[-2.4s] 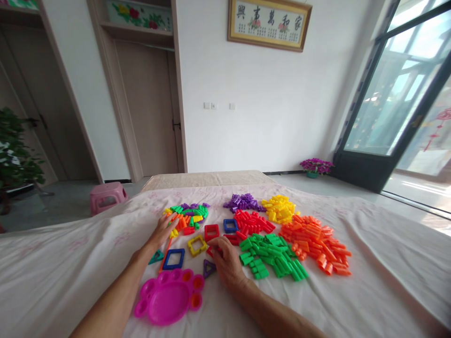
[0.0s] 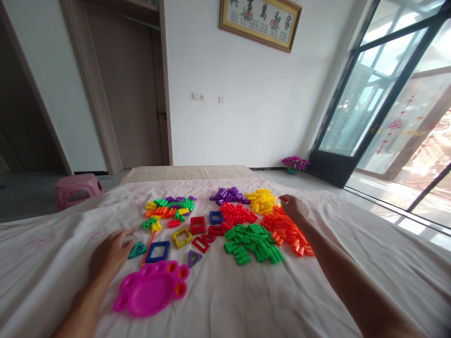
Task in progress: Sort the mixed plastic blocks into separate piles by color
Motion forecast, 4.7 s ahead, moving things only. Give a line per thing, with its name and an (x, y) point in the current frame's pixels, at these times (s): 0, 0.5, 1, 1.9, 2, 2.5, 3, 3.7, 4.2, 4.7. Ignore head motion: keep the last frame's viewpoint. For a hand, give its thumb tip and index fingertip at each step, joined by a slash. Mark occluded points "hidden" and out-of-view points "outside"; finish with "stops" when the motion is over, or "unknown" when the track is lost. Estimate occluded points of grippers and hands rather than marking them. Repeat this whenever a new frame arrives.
yellow plastic block: (184, 211) (184, 211) (182, 209) (248, 196) hidden hidden hidden hidden hidden hidden
right hand: (283, 202)/(279, 199) (190, 211)/(184, 208) (182, 211)/(180, 209) (248, 192)/(247, 187) (231, 196)/(228, 192) (179, 218)/(171, 216) (178, 217)/(176, 218) (248, 222)/(242, 218) (199, 216)/(191, 214) (182, 221)/(178, 218)

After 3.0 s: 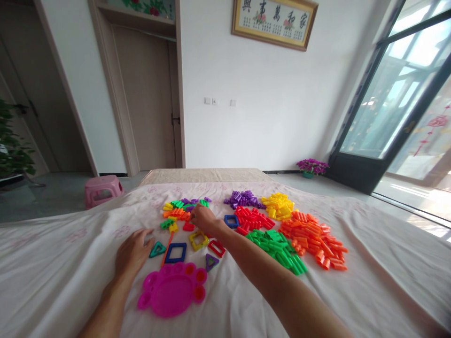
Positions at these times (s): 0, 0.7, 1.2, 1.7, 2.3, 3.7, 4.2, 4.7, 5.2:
green plastic block: (195, 220) (195, 220) (195, 220) (195, 220) (252, 229) hidden hidden hidden hidden
green interlocked blocks: (166, 224) (166, 224) (166, 224) (166, 224) (166, 224) (173, 227) (188, 235) (210, 247) hidden
left hand: (151, 237)/(152, 231) (152, 237)/(152, 232) (151, 237)/(152, 231) (150, 237)/(152, 231) (152, 237)/(152, 232) (168, 234)/(169, 231) unknown
right hand: (194, 219)/(191, 221) (266, 228)/(259, 224) (215, 220)/(207, 217) (198, 224)/(194, 221) (259, 233)/(249, 230) (213, 266)/(199, 268) (215, 262)/(202, 261) (215, 242)/(211, 236) (250, 227)/(248, 232)

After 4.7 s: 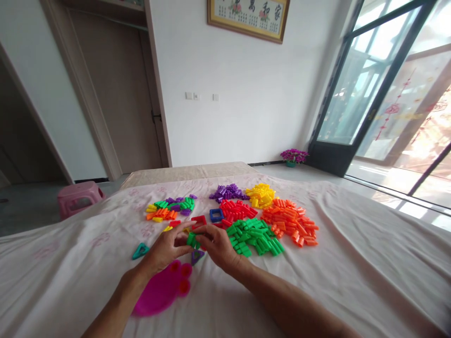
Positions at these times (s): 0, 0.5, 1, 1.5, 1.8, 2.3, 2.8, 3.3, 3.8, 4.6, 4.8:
green ridged block: (187, 204) (187, 204) (187, 204) (182, 204) (185, 205) (180, 211) (209, 204) (237, 226) hidden hidden hidden
small green block: hidden hidden hidden hidden hidden hidden (187, 200) (187, 200) (190, 201) (218, 211) (236, 220)
left hand: (195, 246)/(195, 223) (135, 237)/(136, 231) (137, 238)/(142, 234) stops
right hand: (197, 236)/(193, 231) (231, 218)/(230, 222) (194, 204)/(191, 203) (188, 208)/(187, 206) (191, 208)/(189, 200) (184, 215)/(177, 207) (209, 212)/(207, 204) (241, 218)/(235, 211) (197, 205)/(189, 204) (226, 212)/(219, 213) (246, 217)/(236, 219)

